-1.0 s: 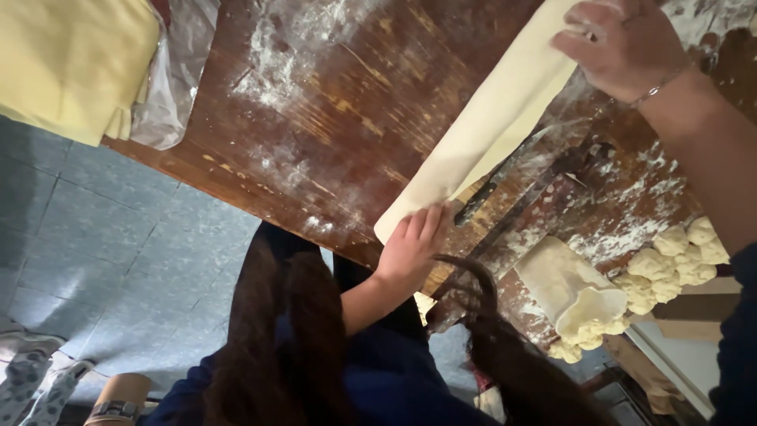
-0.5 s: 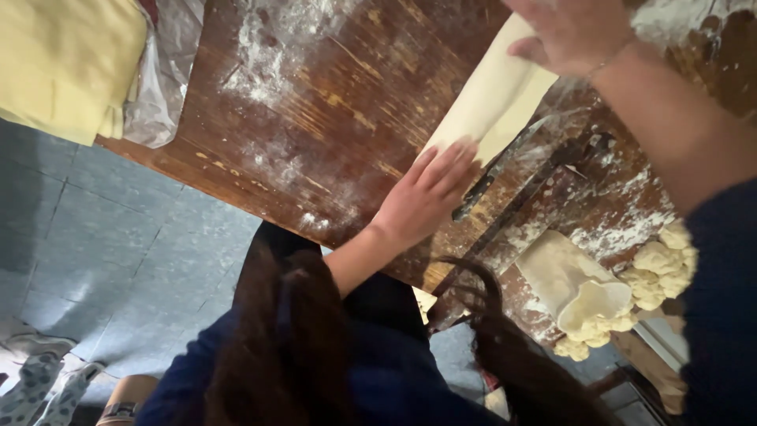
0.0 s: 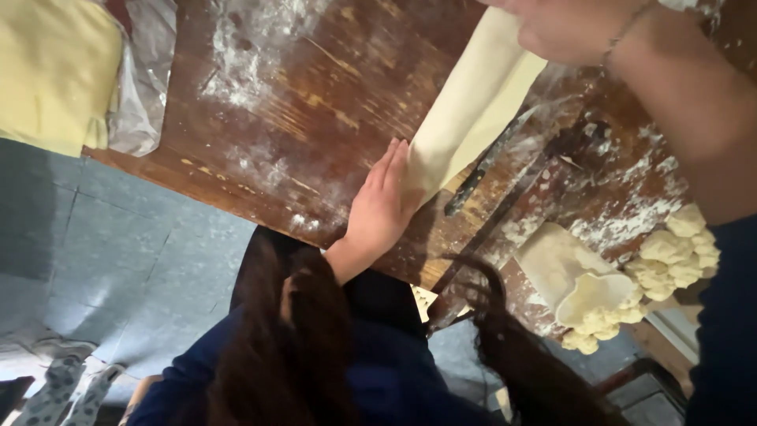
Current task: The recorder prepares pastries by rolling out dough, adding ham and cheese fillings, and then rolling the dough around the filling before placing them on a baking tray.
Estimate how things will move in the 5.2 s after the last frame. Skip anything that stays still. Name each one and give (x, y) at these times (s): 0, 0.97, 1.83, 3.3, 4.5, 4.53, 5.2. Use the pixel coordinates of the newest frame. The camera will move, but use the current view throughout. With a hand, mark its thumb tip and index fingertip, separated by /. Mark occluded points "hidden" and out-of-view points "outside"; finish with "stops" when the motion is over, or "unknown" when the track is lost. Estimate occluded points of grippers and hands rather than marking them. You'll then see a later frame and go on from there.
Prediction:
long pale dough roll: (479, 89) (515, 105) (520, 110) (536, 107) outside outside hidden
left hand: (426, 197)/(408, 147) (426, 260)/(447, 236) (465, 195)/(440, 172) outside outside outside unknown

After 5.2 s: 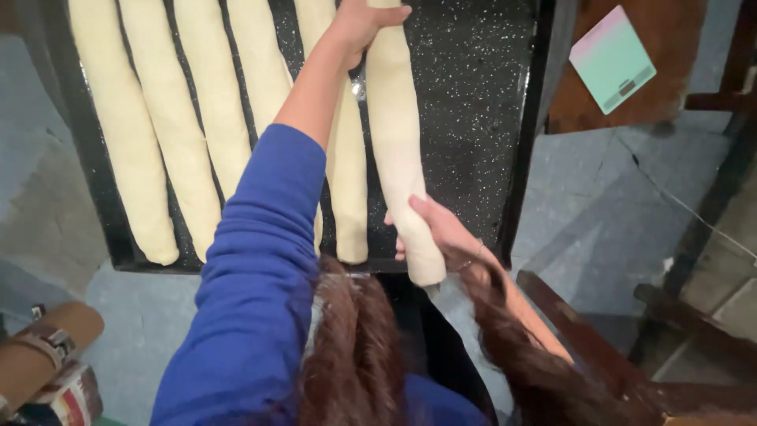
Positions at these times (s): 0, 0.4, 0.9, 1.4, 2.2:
long pale dough roll: (394, 118) (384, 94) (382, 97) (359, 133) (369, 140)
left hand: (404, 14)/(394, 9) (387, 9)/(361, 1) (402, 222)/(380, 207) (368, 146)/(340, 139) (398, 252)/(395, 241)
right hand: (414, 199)/(393, 213) (384, 207)/(397, 192) (391, 224)/(409, 190) (401, 145)/(397, 136) (413, 255)/(419, 231)

